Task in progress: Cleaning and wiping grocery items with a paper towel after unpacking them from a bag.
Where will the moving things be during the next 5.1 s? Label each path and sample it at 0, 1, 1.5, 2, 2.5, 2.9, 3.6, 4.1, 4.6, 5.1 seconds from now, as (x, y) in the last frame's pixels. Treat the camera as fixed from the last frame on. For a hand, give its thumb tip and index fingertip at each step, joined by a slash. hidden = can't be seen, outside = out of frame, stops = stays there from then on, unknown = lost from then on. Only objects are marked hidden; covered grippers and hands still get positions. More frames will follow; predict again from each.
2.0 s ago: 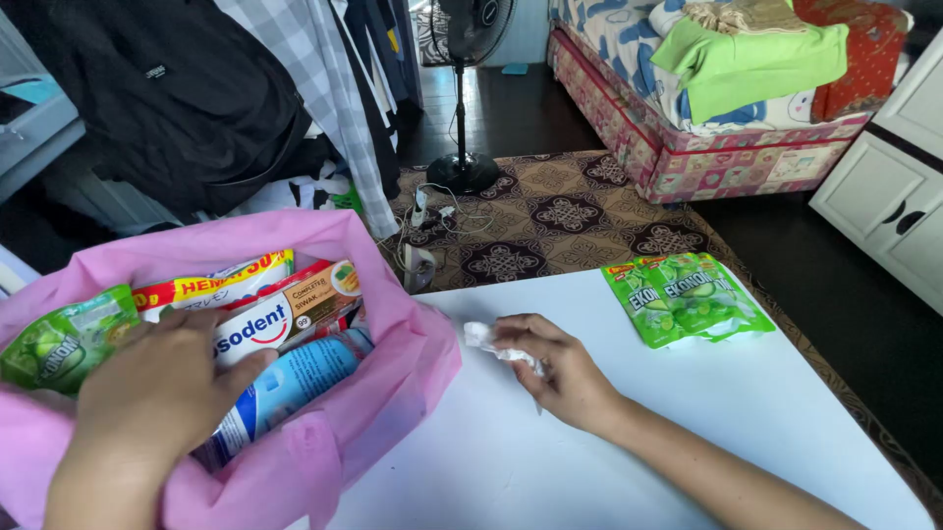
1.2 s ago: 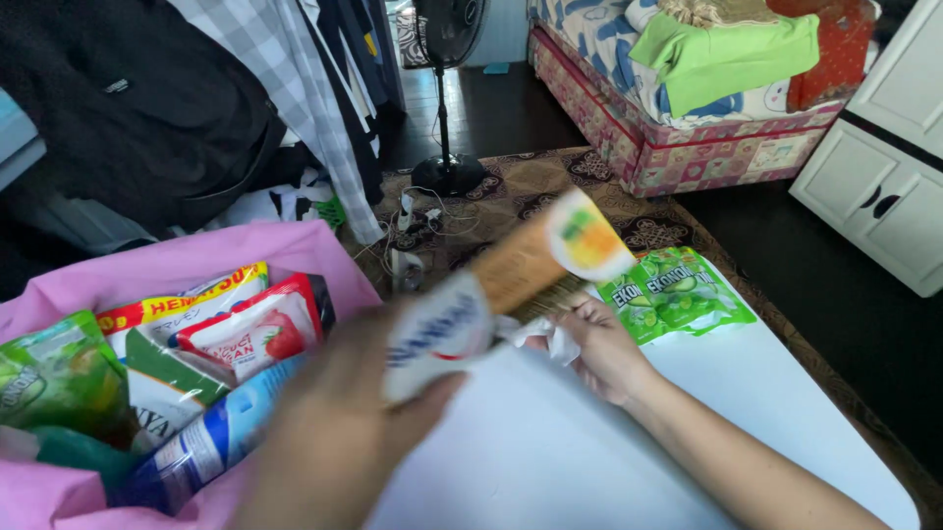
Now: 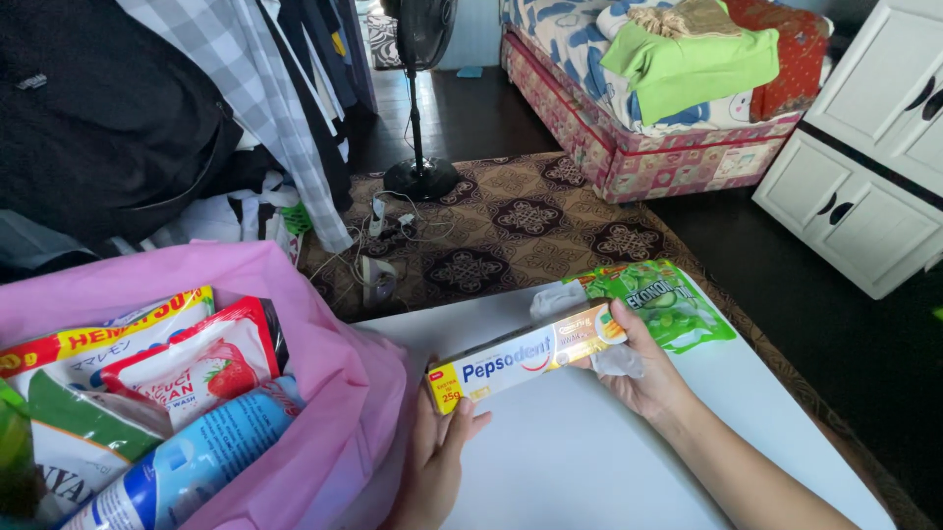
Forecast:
Pepsodent toothpaste box: (526, 355) (527, 356) (514, 364) stops
white paper towel: (592, 336) (583, 299) (529, 328) (517, 338) (477, 380) (477, 381) (465, 394) (496, 351) (534, 317) (520, 325)
left hand: (463, 404)/(437, 358) (457, 404)/(458, 383) (483, 420)/(461, 395) (480, 422)/(453, 406) (481, 423)/(453, 403) (481, 424)/(453, 401) (470, 431)/(457, 393) (483, 421)/(453, 403) stops
right hand: (613, 304)/(579, 316) (625, 291)/(589, 297) (546, 359)/(524, 330) (523, 389)/(513, 341) (492, 434)/(476, 376) (484, 452)/(472, 379) (478, 461)/(461, 387) (496, 419)/(485, 357) (534, 360)/(529, 311) (528, 369)/(516, 326)

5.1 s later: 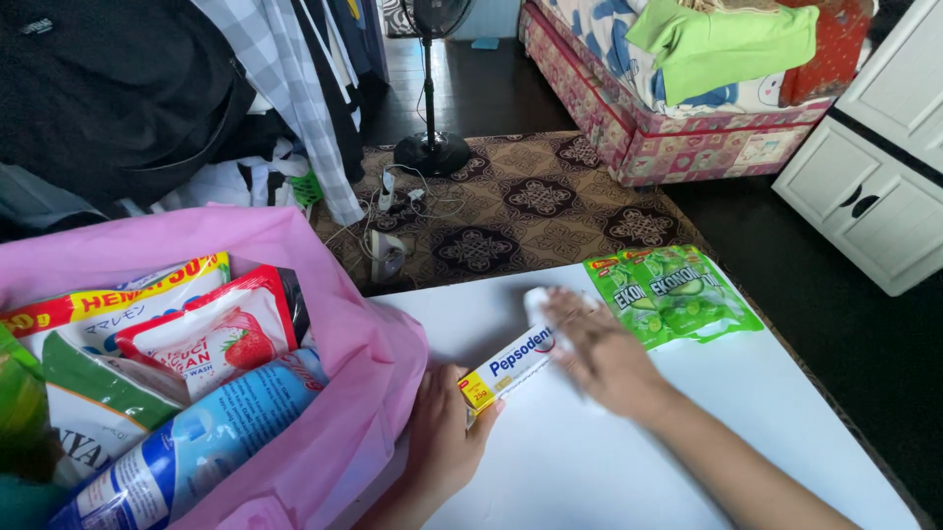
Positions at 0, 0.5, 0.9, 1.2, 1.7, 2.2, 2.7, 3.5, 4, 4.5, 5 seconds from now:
white paper towel: (545, 309) (495, 361) (498, 352) (537, 319) (550, 309) (476, 379) (499, 359) (479, 393) (502, 356) (558, 301) (524, 326)
left hand: (500, 402)/(468, 381) (498, 397)/(469, 366) (492, 400)/(466, 369) (498, 394)/(464, 368) (483, 379)/(474, 369) (485, 422)/(470, 373) (504, 417)/(472, 384) (484, 417)/(471, 375) (500, 416)/(471, 387) stops
right hand: (552, 355)/(540, 309) (512, 418)/(493, 358) (511, 411)/(493, 356) (549, 360)/(538, 318) (569, 339)/(555, 310) (490, 452)/(470, 386) (503, 435)/(494, 363) (493, 482)/(473, 386) (510, 442)/(498, 354) (556, 358)/(559, 300) (527, 389)/(526, 325)

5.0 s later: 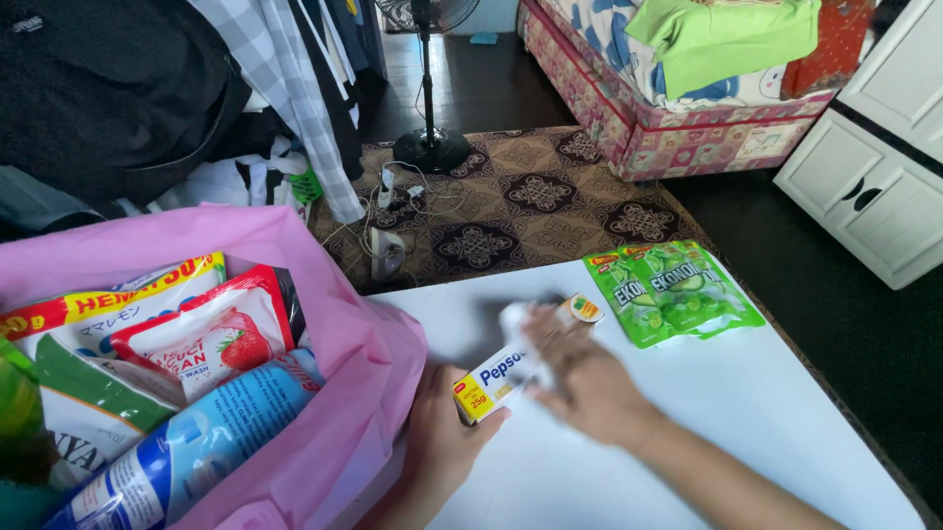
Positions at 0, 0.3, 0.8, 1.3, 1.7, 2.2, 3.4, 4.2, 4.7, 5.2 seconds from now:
white paper towel: (522, 327) (570, 296) (530, 325) (484, 372) (512, 347) (554, 309) (538, 307) (549, 294) (521, 317) (478, 376)
right hand: (525, 390)/(523, 326) (549, 364)/(562, 300) (524, 386)/(528, 338) (497, 447)/(479, 370) (516, 418)/(503, 346) (555, 355)/(552, 303) (559, 345)/(542, 309) (559, 342)/(550, 297) (540, 359)/(523, 318) (504, 434)/(474, 379)

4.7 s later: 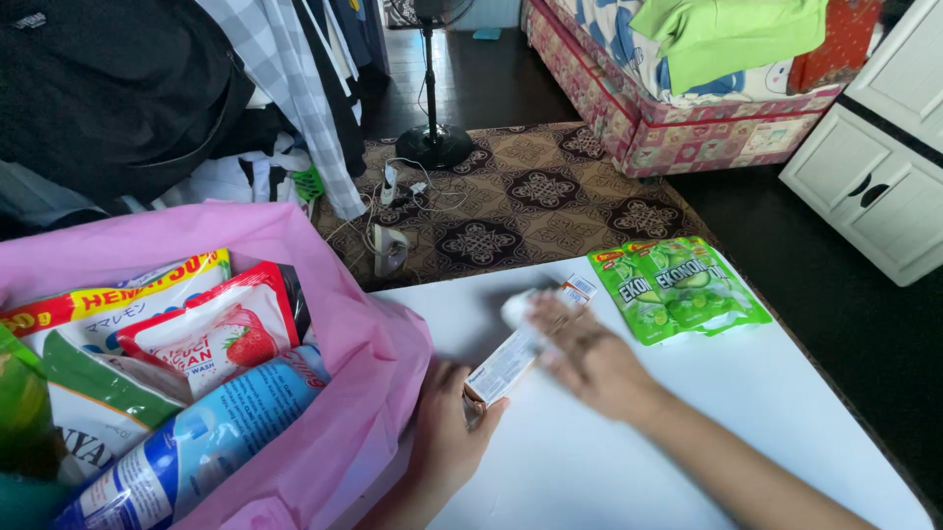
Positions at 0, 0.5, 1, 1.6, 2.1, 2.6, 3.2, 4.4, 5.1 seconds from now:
white paper towel: (525, 314) (481, 372) (487, 365) (512, 331) (557, 286) (517, 318) (496, 358) (483, 377) (498, 340)
left hand: (503, 400)/(477, 394) (496, 407)/(482, 372) (498, 406)/(484, 386) (502, 401)/(477, 397) (502, 403)/(478, 394) (503, 402)/(476, 398) (501, 406)/(480, 398) (493, 413)/(486, 365) (503, 392)/(482, 376)
right hand: (544, 355)/(527, 315) (508, 431)/(477, 376) (509, 430)/(485, 367) (523, 395)/(512, 335) (566, 333)/(558, 288) (531, 375)/(519, 321) (520, 419)/(494, 362) (503, 448)/(477, 381) (519, 399)/(494, 349)

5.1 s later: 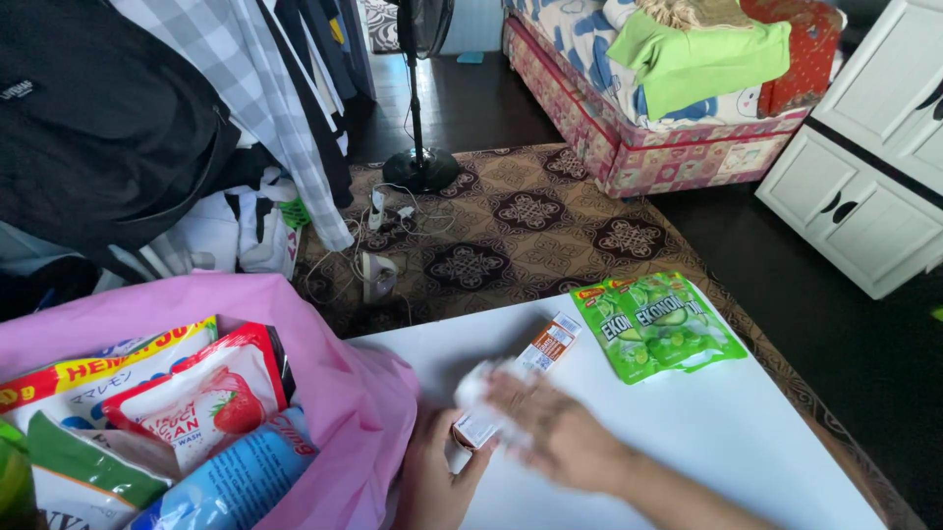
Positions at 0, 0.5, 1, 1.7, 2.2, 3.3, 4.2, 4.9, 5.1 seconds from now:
Pepsodent toothpaste box: (520, 378) (520, 378) (521, 386) (515, 385) (516, 385) (508, 418) (499, 421) (519, 391) (517, 394)
white paper towel: (483, 390) (474, 408) (558, 323) (470, 416) (485, 384) (453, 473) (531, 380) (591, 364) (586, 368)
left hand: (491, 440)/(470, 424) (476, 453)/(469, 442) (473, 430)/(477, 403) (483, 456)/(466, 411) (492, 450)/(468, 412) (505, 467)/(473, 417) (510, 456)/(471, 401) (539, 417)/(512, 376) (536, 416)/(510, 376)
right hand: (506, 451)/(480, 398) (496, 466)/(464, 421) (593, 353)/(559, 321) (492, 485)/(466, 425) (503, 480)/(491, 393) outside/(462, 490) (539, 392)/(520, 388) (594, 348)/(579, 335) (603, 351)/(569, 332)

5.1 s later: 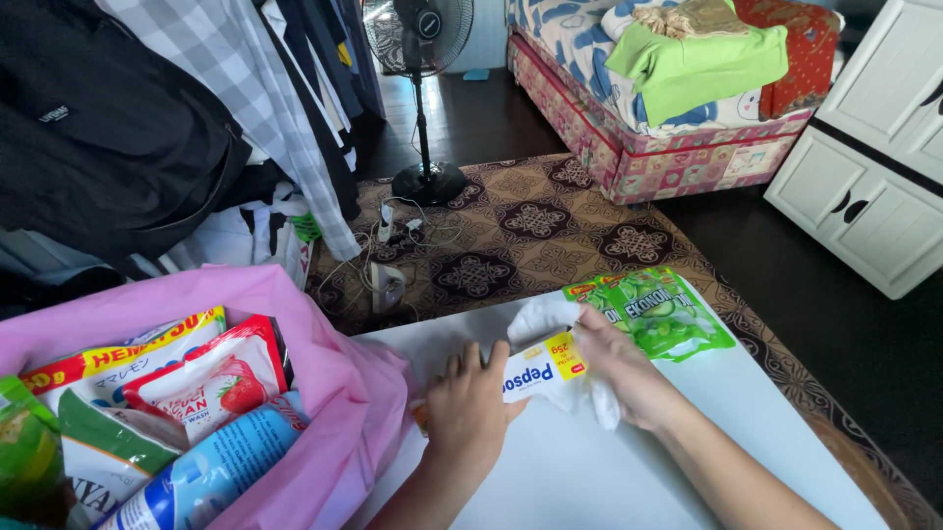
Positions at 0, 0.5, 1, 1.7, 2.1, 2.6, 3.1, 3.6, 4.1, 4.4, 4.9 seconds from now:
Pepsodent toothpaste box: (504, 381) (529, 355) (528, 337) (465, 357) (526, 338) (520, 327) (507, 309) (504, 309) stops
white paper towel: (567, 353) (588, 351) (565, 374) (586, 411) (636, 364) (624, 352) (596, 306) (585, 293) (597, 302) (524, 303) (280, 379)
left hand: (525, 404)/(499, 365) (498, 397)/(475, 359) (508, 377)/(510, 371) (507, 372)/(483, 335) (442, 352)/(444, 347) (437, 340)/(435, 323) (440, 321)/(426, 306) (441, 328)/(429, 310) (459, 331)/(423, 294) (503, 365)/(493, 327) (222, 429)/(213, 396)
right hand: (582, 336)/(553, 321) (576, 326)/(566, 307) (540, 366)/(529, 337) (540, 381)/(534, 363) (595, 321)/(590, 328) (586, 307)/(582, 308) (560, 313)/(557, 284) (559, 316)/(554, 285) (577, 306)/(573, 274) (524, 308)/(502, 284) (261, 401)/(247, 384)

